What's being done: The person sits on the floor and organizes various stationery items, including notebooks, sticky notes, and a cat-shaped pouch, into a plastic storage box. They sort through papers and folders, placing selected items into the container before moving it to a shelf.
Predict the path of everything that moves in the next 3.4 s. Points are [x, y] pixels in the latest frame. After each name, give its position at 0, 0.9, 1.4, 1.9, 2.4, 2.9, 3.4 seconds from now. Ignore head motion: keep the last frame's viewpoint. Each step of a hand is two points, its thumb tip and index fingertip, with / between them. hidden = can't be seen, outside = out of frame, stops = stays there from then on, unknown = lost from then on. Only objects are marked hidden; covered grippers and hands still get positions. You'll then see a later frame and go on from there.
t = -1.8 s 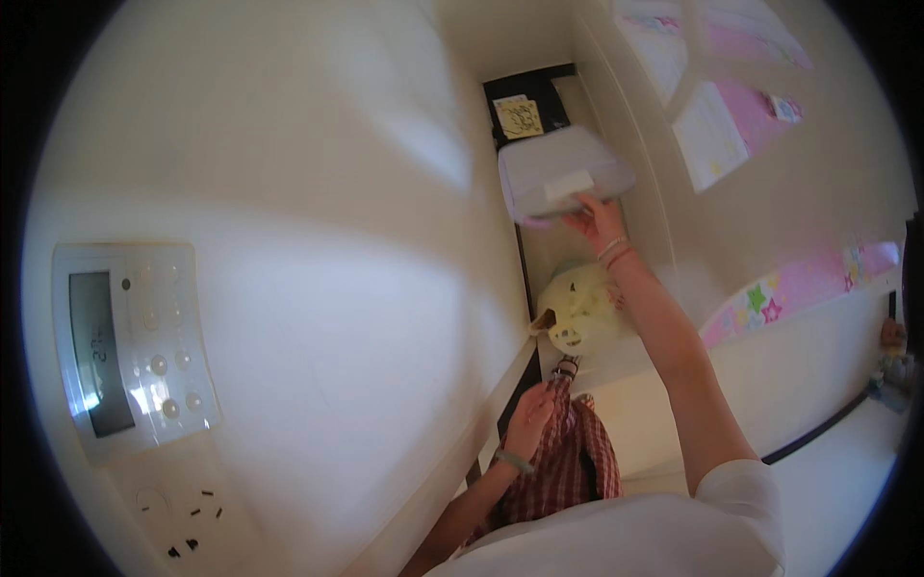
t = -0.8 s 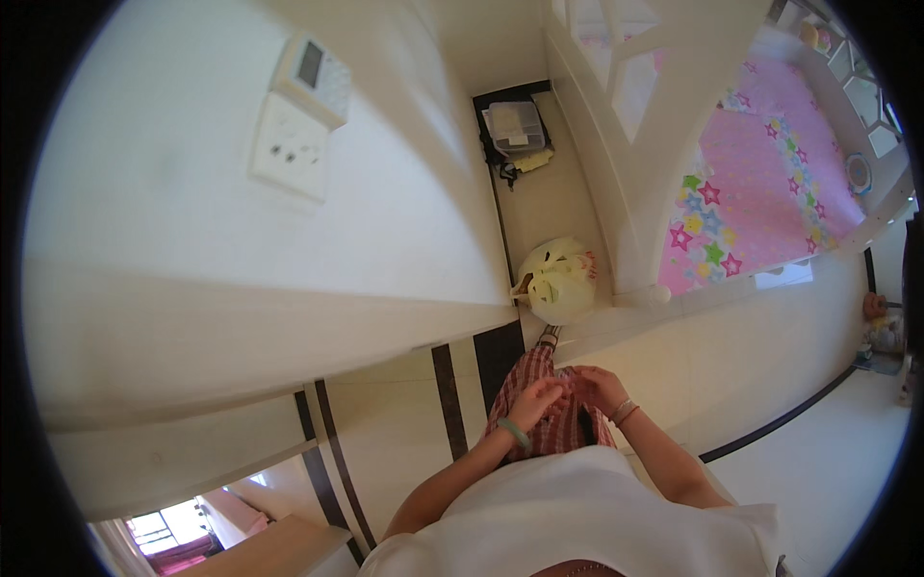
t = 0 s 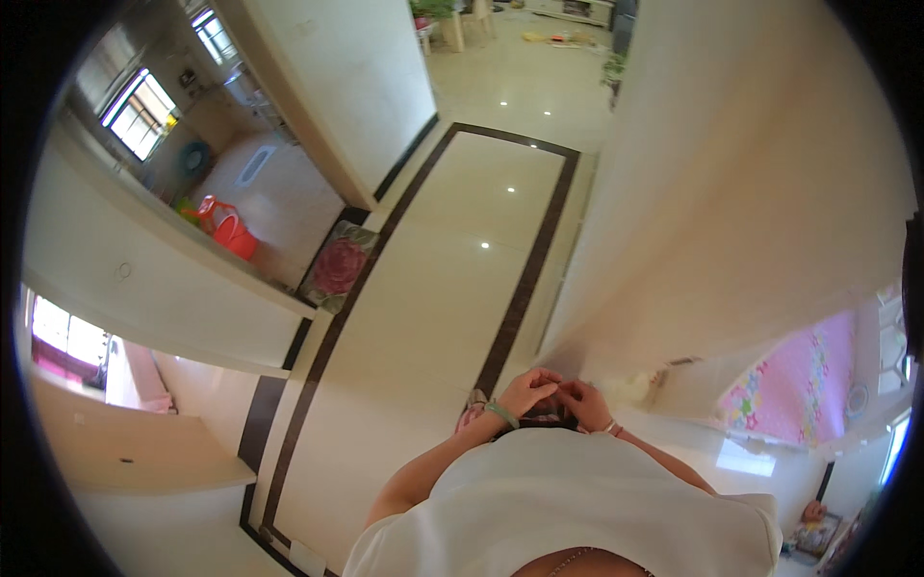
left hand: [554, 385]/[558, 378] [500, 206]/[507, 213] [500, 130]/[505, 136] [526, 80]/[530, 85] [534, 51]/[536, 56] [548, 21]/[552, 28] [552, 8]/[555, 14]
right hand: [562, 395]/[560, 390] [500, 240]/[507, 249] [510, 152]/[512, 161] [536, 100]/[538, 105] [553, 58]/[555, 64] [555, 31]/[555, 34] [558, 13]/[557, 15]

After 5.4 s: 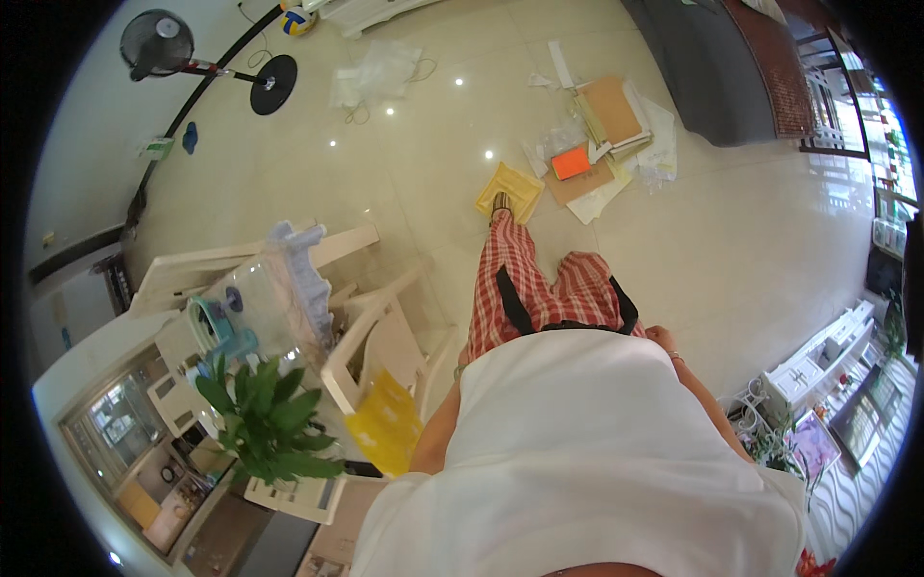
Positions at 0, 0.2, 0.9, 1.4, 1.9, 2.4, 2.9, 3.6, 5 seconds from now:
left hand: [490, 340]/[486, 335] [468, 317]/[465, 312] [438, 289]/[436, 286] [417, 257]/[418, 257] [410, 247]/[411, 247] [408, 243]/[409, 245] [412, 231]/[412, 234] [421, 189]/[423, 193] [420, 168]/[421, 171]
right hand: [644, 331]/[642, 330] [622, 331]/[623, 332] [620, 299]/[617, 302] [594, 294]/[592, 295] [579, 295]/[579, 298] [586, 277]/[583, 279] [581, 303]/[580, 306] [554, 324]/[549, 324] [548, 318]/[544, 320]

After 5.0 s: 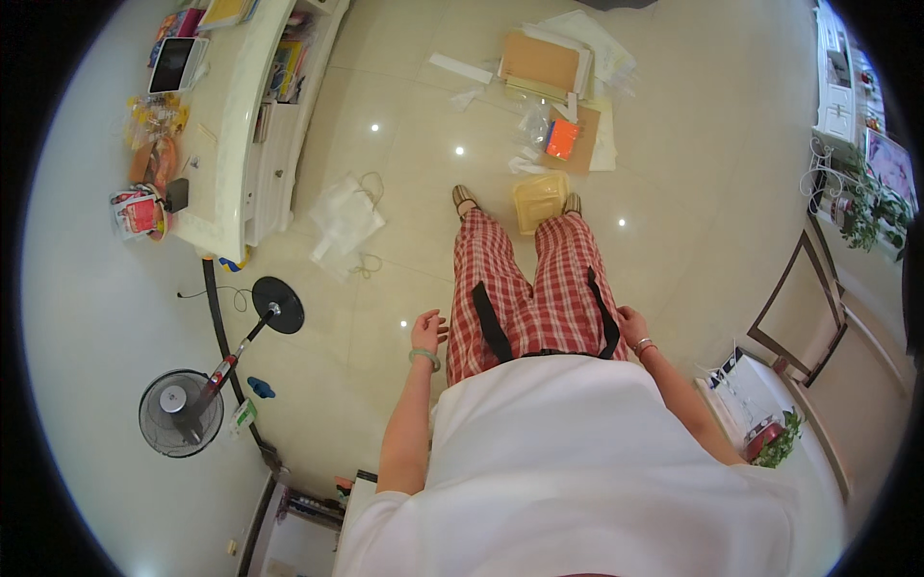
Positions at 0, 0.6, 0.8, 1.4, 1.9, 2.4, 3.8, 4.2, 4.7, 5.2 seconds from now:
brown paper envelope: [579, 140] [579, 140] [579, 140] [579, 140] [579, 140] [589, 139] [565, 63] [562, 65] [555, 66] [510, 32]
stack of brown folders and papers: [541, 65] [541, 65] [541, 65] [541, 65] [541, 65] [541, 65] [541, 65] [558, 71] [552, 71] [516, 48]
clear plastic wrapper: [534, 120] [534, 120] [534, 120] [534, 120] [534, 120] [549, 114] [526, 99] stops
left hand: [436, 315]/[438, 311] [469, 305]/[456, 305] [473, 333]/[475, 328] [520, 350]/[523, 355] [532, 218]/[530, 224] [547, 131]/[542, 113] [519, 49]/[512, 48] [539, 58]/[517, 47] [533, 64]/[529, 63] [480, 38]/[477, 35]
right hand: [616, 311]/[615, 311] [606, 298]/[613, 311] [614, 325]/[617, 334] [622, 376]/[625, 382] [596, 331]/[593, 334] [608, 149]/[622, 154] [577, 78]/[572, 79] [601, 86]/[609, 87] [594, 85]/[610, 81] [596, 75]/[595, 73]

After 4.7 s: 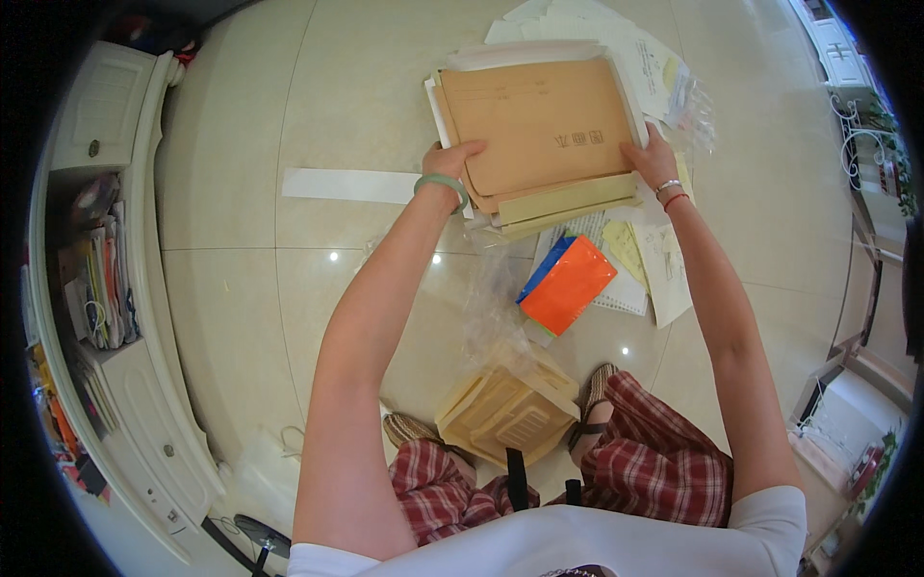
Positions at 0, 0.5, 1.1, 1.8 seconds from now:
brown paper envelope: [537, 125] [409, 80] [250, 163] [335, 171]
stack of brown folders and papers: [539, 143] [420, 105] [266, 175] [346, 182]
long white paper strip: [355, 185] [368, 211] [382, 240] [431, 315]
clear plastic wrapper: [495, 286] [495, 286] [469, 249] [502, 269]
left hand: [485, 137]/[476, 135] [331, 118]/[333, 115] [232, 224]/[238, 213] [292, 230]/[282, 231]
right hand: [622, 145]/[642, 125] [631, 123]/[623, 117] [446, 311]/[416, 281] [594, 176]/[577, 133]

